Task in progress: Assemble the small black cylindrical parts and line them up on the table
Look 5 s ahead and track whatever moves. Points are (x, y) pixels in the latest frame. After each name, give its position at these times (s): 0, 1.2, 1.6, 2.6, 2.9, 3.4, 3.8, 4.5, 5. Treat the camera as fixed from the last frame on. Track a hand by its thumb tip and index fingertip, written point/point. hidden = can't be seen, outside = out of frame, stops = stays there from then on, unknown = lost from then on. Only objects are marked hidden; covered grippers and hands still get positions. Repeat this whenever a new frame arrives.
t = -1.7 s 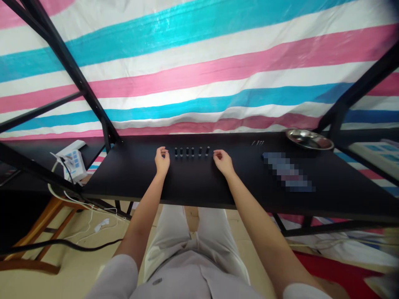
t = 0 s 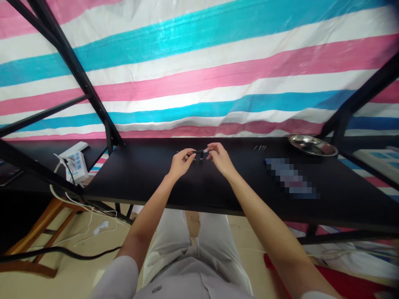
small black cylindrical part: (200, 151) (201, 155) (204, 159) hidden hidden (224, 145) stops
left hand: (194, 155)/(196, 152) (200, 159)/(200, 156) (203, 162)/(204, 160) (200, 166)/(198, 172) (200, 166)/(198, 172) (200, 166)/(198, 172) (200, 166)/(198, 172) (199, 165)/(198, 171) (200, 165)/(196, 155)
right hand: (208, 147)/(207, 147) (203, 158)/(202, 159) (204, 164)/(205, 164) (219, 146)/(221, 148) (219, 147)/(220, 148) (223, 149)/(222, 149) (223, 150)/(225, 148) (199, 159)/(202, 157) (206, 156)/(205, 155)

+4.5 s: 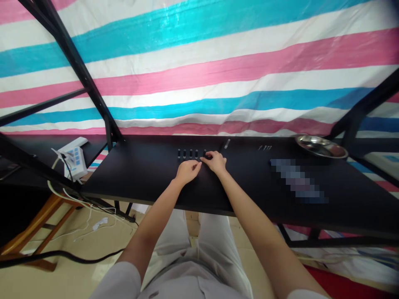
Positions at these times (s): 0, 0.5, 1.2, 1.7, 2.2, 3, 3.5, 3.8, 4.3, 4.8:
small black cylindrical part: (205, 153) (211, 152) (202, 155) (201, 160) (202, 160) (202, 160) (202, 160) (208, 157) (201, 157) (199, 158)
left hand: (201, 163)/(199, 170) (202, 164)/(199, 153) (197, 160)/(197, 157) (200, 162)/(201, 159) (199, 161)/(199, 159) (195, 156)/(197, 167) (195, 154)/(196, 169) (193, 153)/(194, 164) (198, 157)/(196, 157) (196, 158)/(199, 156)
right hand: (201, 157)/(204, 156) (208, 155)/(208, 154) (207, 155)/(203, 150) (208, 155)/(209, 163) (209, 154)/(210, 163) (208, 156)/(209, 164) (208, 157)/(209, 165) (215, 153)/(214, 162) (202, 157)/(201, 159) (199, 160)/(198, 161)

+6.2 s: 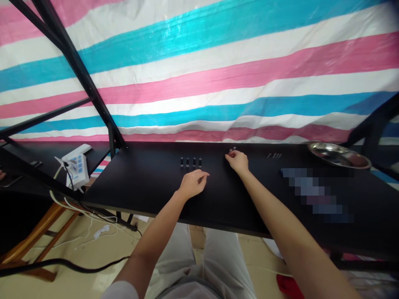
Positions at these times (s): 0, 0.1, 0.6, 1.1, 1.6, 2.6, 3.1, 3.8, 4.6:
left hand: (205, 177)/(210, 176) (205, 177)/(210, 176) (205, 177)/(210, 177) (205, 178)/(210, 177) (203, 175)/(205, 177) (202, 171)/(200, 168) (197, 168)/(198, 164) stops
right hand: (226, 156)/(227, 157) (227, 156)/(227, 157) (228, 158)/(229, 158) (234, 159)/(232, 158) (231, 161)/(236, 157) (202, 167)/(200, 166) (205, 165)/(200, 161) (206, 161)/(210, 172) (209, 160)/(205, 162)

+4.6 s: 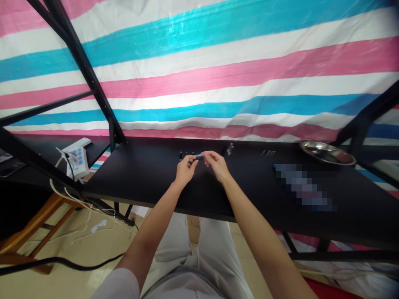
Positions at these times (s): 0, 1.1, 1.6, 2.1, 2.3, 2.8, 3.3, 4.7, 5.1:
small black cylindrical part: (199, 156) (203, 161) (217, 160) (223, 158) (225, 157) (230, 156) (230, 154) stops
small black cylindrical part: (192, 156) (192, 156) (192, 156) (192, 156) (192, 156) (192, 156) (192, 156) (205, 155) (205, 157)
left hand: (196, 161)/(195, 159) (200, 163)/(199, 163) (201, 165)/(201, 168) (201, 165)/(200, 170) (201, 166)/(200, 171) (200, 165)/(200, 171) (202, 168)/(203, 171) (202, 155)/(203, 153) (202, 161)/(202, 158)
right hand: (206, 153)/(203, 155) (200, 169)/(200, 167) (212, 163)/(216, 163) (224, 157)/(227, 159) (224, 157)/(226, 158) (228, 159)/(227, 158) (228, 158)/(229, 158) (210, 152)/(206, 156) (211, 154)/(209, 156)

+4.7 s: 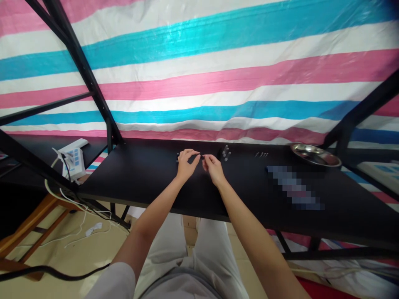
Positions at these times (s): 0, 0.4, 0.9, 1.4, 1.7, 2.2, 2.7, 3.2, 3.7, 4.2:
small black cylindrical part: (201, 156) (201, 158) (199, 159) (195, 164) (202, 157) (199, 165) (209, 159) (217, 161) (225, 162) (227, 160)
left hand: (198, 156)/(199, 155) (199, 162)/(198, 159) (194, 158)/(193, 159) (190, 156)/(189, 157) (195, 159)/(192, 158) (197, 163)/(198, 164) (195, 163)/(198, 162) (197, 165)/(200, 165) (197, 166)/(200, 164) (196, 164)/(198, 160)
right hand: (206, 154)/(203, 157) (207, 155)/(205, 158) (205, 157)/(203, 158) (195, 168)/(197, 167) (200, 162)/(200, 161) (197, 168)/(198, 168) (205, 164)/(209, 167) (220, 161)/(222, 163) (223, 162)/(223, 162) (226, 162)/(226, 163)

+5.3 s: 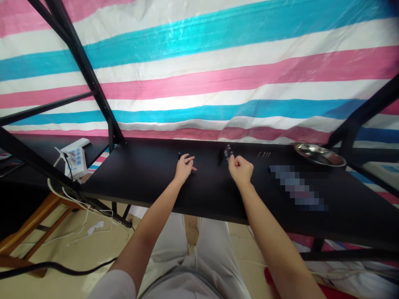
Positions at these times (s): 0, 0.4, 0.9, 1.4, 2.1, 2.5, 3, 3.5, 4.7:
small black cylindrical part: (193, 156) (196, 156) (200, 159) (201, 160) (196, 158) (199, 162) (229, 164) (229, 164) hidden
left hand: (194, 160)/(189, 153) (194, 156)/(195, 153) (200, 160)/(198, 158) (199, 158)/(197, 161) (192, 154)/(191, 159) (196, 157)/(193, 157) (200, 160)/(196, 159) (220, 164)/(218, 162) (201, 155)/(200, 150)
right hand: (231, 157)/(236, 168) (208, 153)/(208, 157) (207, 155)/(205, 156) (207, 156)/(206, 157) (203, 161)/(200, 160) (203, 167)/(202, 166) (228, 165)/(230, 166) (228, 164)/(229, 165) (218, 164)/(224, 172)

